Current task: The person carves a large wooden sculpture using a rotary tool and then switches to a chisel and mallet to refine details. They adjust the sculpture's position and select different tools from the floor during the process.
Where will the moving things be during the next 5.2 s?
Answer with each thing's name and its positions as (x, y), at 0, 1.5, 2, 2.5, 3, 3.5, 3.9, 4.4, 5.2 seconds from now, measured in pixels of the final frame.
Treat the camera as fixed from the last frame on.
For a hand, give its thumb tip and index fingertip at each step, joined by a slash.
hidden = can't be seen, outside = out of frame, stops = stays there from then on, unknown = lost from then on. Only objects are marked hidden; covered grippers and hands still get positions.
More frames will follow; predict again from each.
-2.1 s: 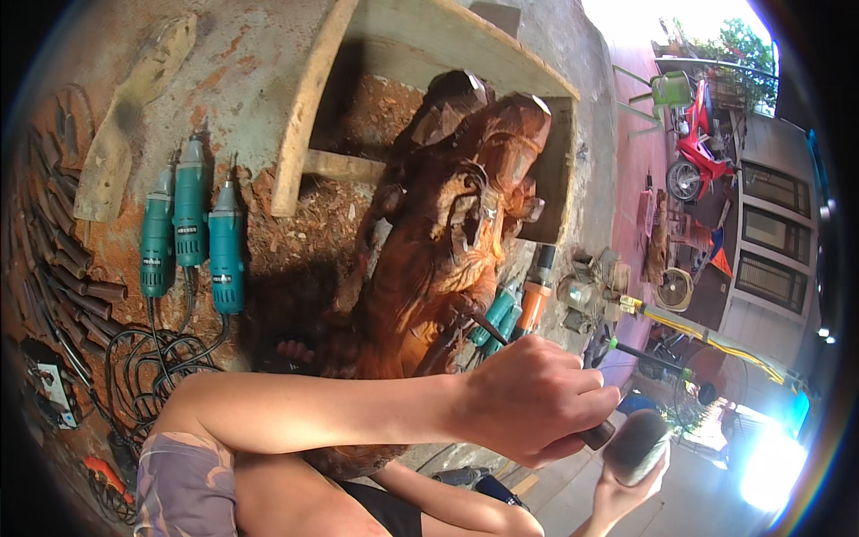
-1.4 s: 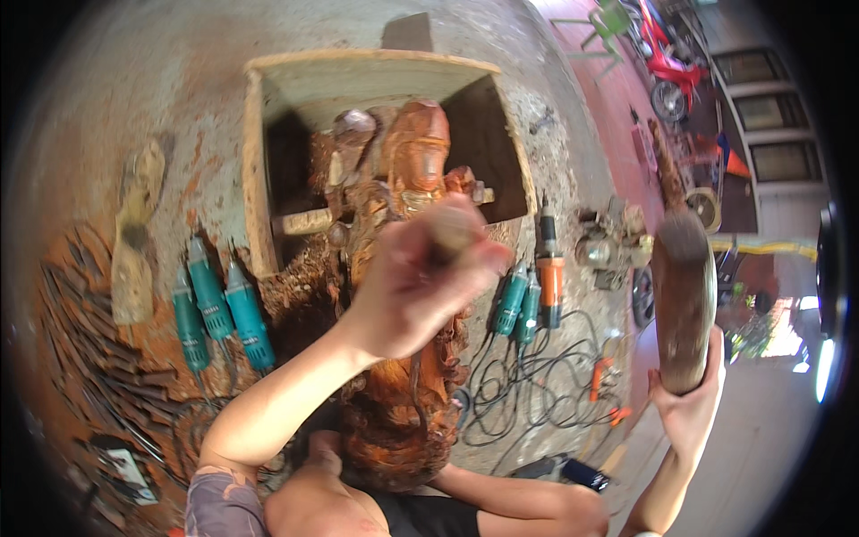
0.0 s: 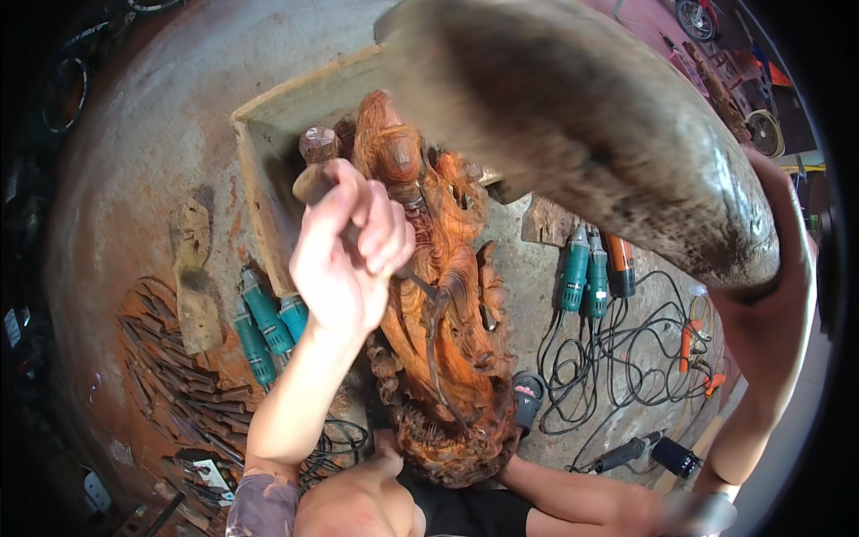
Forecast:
wooden club mallet: (617, 154) (747, 115) (669, 111) (613, 134) (590, 168) (754, 412) (767, 433) (780, 424) (655, 244)
wide-bladed chisel with wooden handle: (352, 226) (426, 221) (419, 198) (362, 220) (387, 249) (524, 372) (511, 372) (499, 371) (413, 267)
left hand: (341, 180)/(354, 211) (462, 219)/(449, 237) (457, 193)/(449, 212) (394, 213)/(399, 222) (407, 219)/(412, 218) (558, 439)/(542, 421) (543, 450)/(523, 430) (532, 450)/(510, 425) (464, 283)/(442, 292)
right hand: (703, 256)/(731, 154) (721, 211)/(733, 161) (679, 246)/(690, 187) (670, 251)/(676, 191) (718, 220)/(717, 120) (690, 432)/(718, 415) (689, 443)/(713, 431) (699, 453)/(731, 422) (766, 354)/(786, 187)

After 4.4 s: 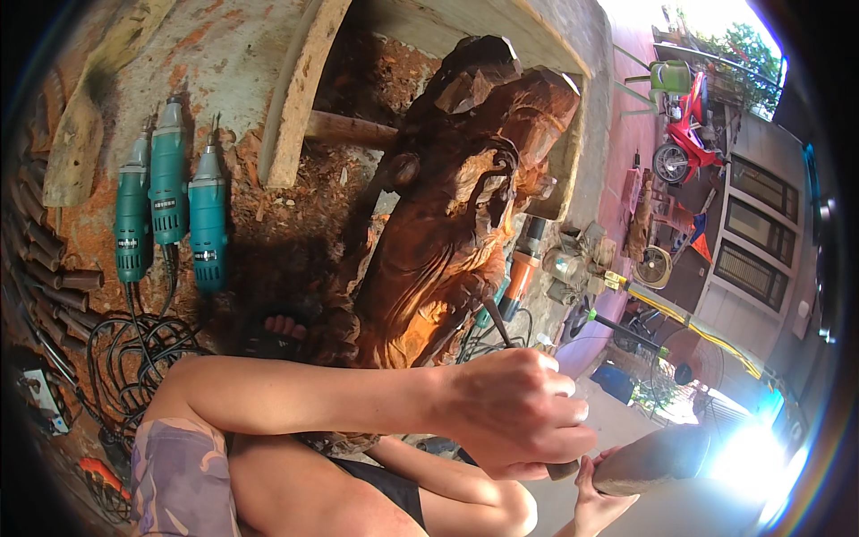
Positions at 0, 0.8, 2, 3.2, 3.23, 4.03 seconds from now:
wooden club mallet: (647, 460) (665, 349) (654, 330) (635, 336) (635, 327) (569, 364)
wide-bladed chisel with wooden handle: (526, 383) (582, 298) hidden hidden hidden (567, 356)
left hand: (549, 450)/(548, 431) (610, 332)/(591, 330) (601, 276)/(588, 272) (585, 295)/(573, 295) (586, 284)/(572, 277) (589, 390)/(543, 344)
right hand: (584, 464)/(608, 451) (682, 419)/(727, 367) (677, 374)/(728, 343) (653, 396)/(704, 365) (651, 396)/(700, 364) (566, 411)/(598, 375)

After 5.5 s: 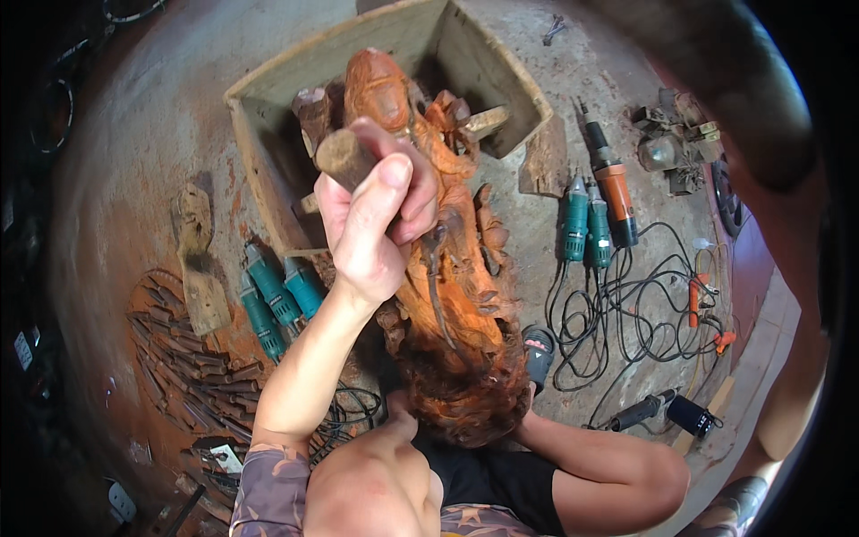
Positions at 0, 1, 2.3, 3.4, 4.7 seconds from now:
wooden club mallet: (745, 94) (621, 221) (635, 268) (652, 204) (653, 199)
wide-bladed chisel with wooden handle: (365, 175) (473, 246) (522, 236) (518, 207) (520, 206)
left hand: (391, 161)/(391, 179) (498, 283)/(490, 254) (562, 236)/(559, 224) (567, 190)/(551, 170) (558, 198)/(547, 164)
right hand: (716, 222)/(729, 111) (695, 291)/(739, 237) (605, 306)/(628, 275) (641, 253)/(645, 216) (640, 248)/(646, 216)

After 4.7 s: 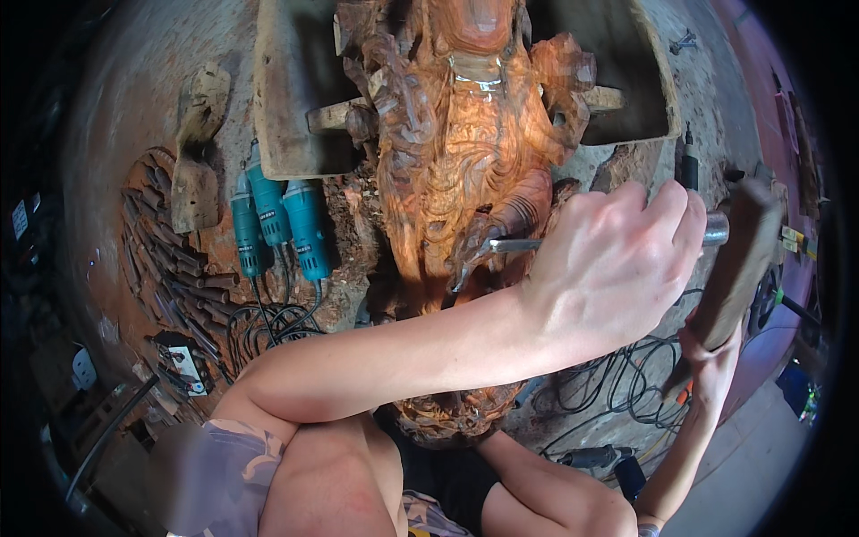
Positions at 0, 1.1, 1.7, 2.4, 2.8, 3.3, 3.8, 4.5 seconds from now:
wooden club mallet: (727, 289) (725, 293) (731, 295) (695, 424) (605, 484) (479, 536) outside (456, 526)
wide-bladed chisel with wooden handle: (611, 238) (601, 246) (609, 244) (527, 425) (427, 390) (410, 395) stops
left hand: (662, 256)/(669, 204) (658, 264)/(666, 210) (659, 272)/(662, 235) (511, 502)/(543, 500) (452, 461)/(414, 437) (445, 455)/(404, 432) (434, 436)/(383, 420) (435, 420)/(378, 408)
right hand: (689, 332)/(711, 300) (683, 342)/(708, 305) (681, 341)/(707, 315) (647, 443)/(689, 404) (604, 516)/(655, 498) (537, 524)/(541, 525) (522, 524)/(514, 536) (529, 523)/(528, 521)

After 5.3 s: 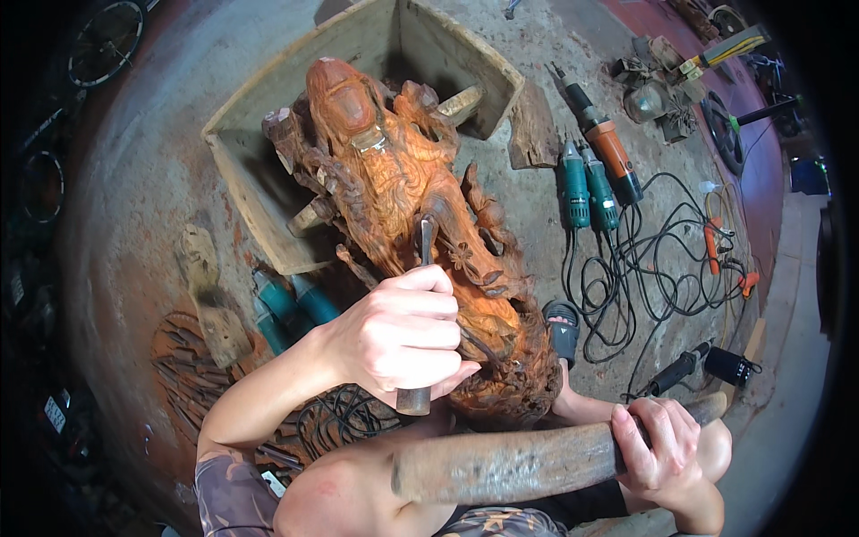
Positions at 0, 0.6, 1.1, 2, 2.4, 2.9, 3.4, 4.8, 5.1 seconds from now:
wooden club mallet: (544, 463) (543, 450) (711, 255) (712, 274) (705, 185) (722, 253) (785, 319) (769, 221) (605, 234)
wide-bladed chisel with wooden handle: (420, 322) (418, 310) (281, 196) (246, 372) stops
narrow chisel with wooden handle: hidden hidden hidden hidden (252, 430) (194, 442) (525, 280) (461, 256) (303, 266)
left hand: (472, 353)/(415, 362) (467, 351)/(414, 352) (226, 170)/(234, 130) (269, 366)/(267, 353) (258, 420)/(252, 424) (196, 443)/(203, 450) (614, 325)/(596, 316) (526, 285)/(487, 254) (312, 241)/(342, 258)
right hand: (618, 447)/(618, 404) (613, 466)/(617, 400) (695, 330)/(721, 275) (451, 462)/(438, 407) (649, 304)/(654, 239) (693, 311)/(713, 258) (728, 302)/(744, 288) (764, 267)/(793, 191) (763, 244)/(739, 77)

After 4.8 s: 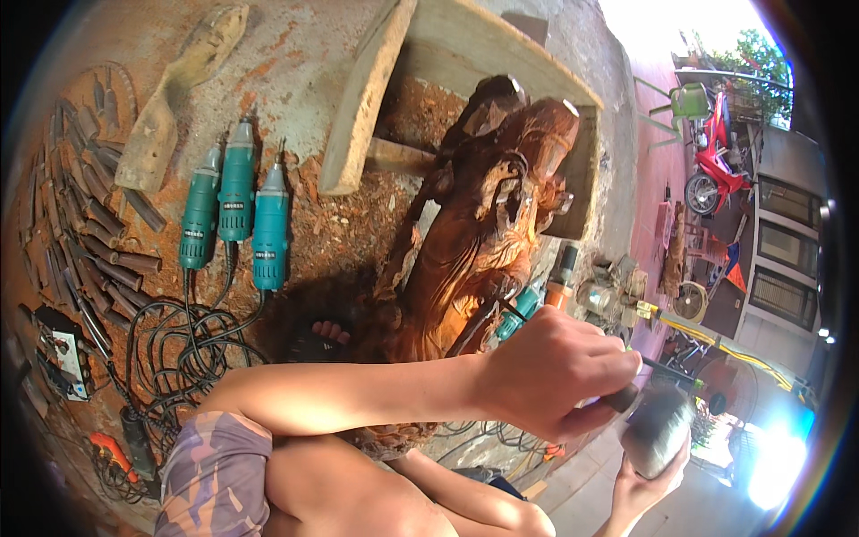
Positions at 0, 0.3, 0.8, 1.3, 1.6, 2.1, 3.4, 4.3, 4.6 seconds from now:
wooden club mallet: (656, 430) (629, 395) (693, 380) (675, 411) (663, 384) (658, 476) (521, 409) (583, 408) (583, 394)
narrow chisel with wooden handle: (570, 356) (496, 268) (460, 269) (423, 269) (401, 269) hidden (486, 385) (573, 244) (517, 287)
left hand: (604, 400)/(608, 376) (542, 270)/(522, 293) (451, 276)/(471, 241) (428, 174)/(459, 188) (427, 229)/(421, 257) (427, 254)/(430, 266) (509, 442)/(498, 432) (564, 219)/(561, 230) (531, 264)/(488, 313)
right hand: (638, 448)/(680, 426) (673, 436)/(716, 392) (700, 393)/(767, 341) (693, 411)/(731, 356) (678, 410)/(721, 361) (667, 450)/(712, 417) (501, 437)/(526, 413) (564, 435)/(597, 414) (553, 424)/(581, 402)

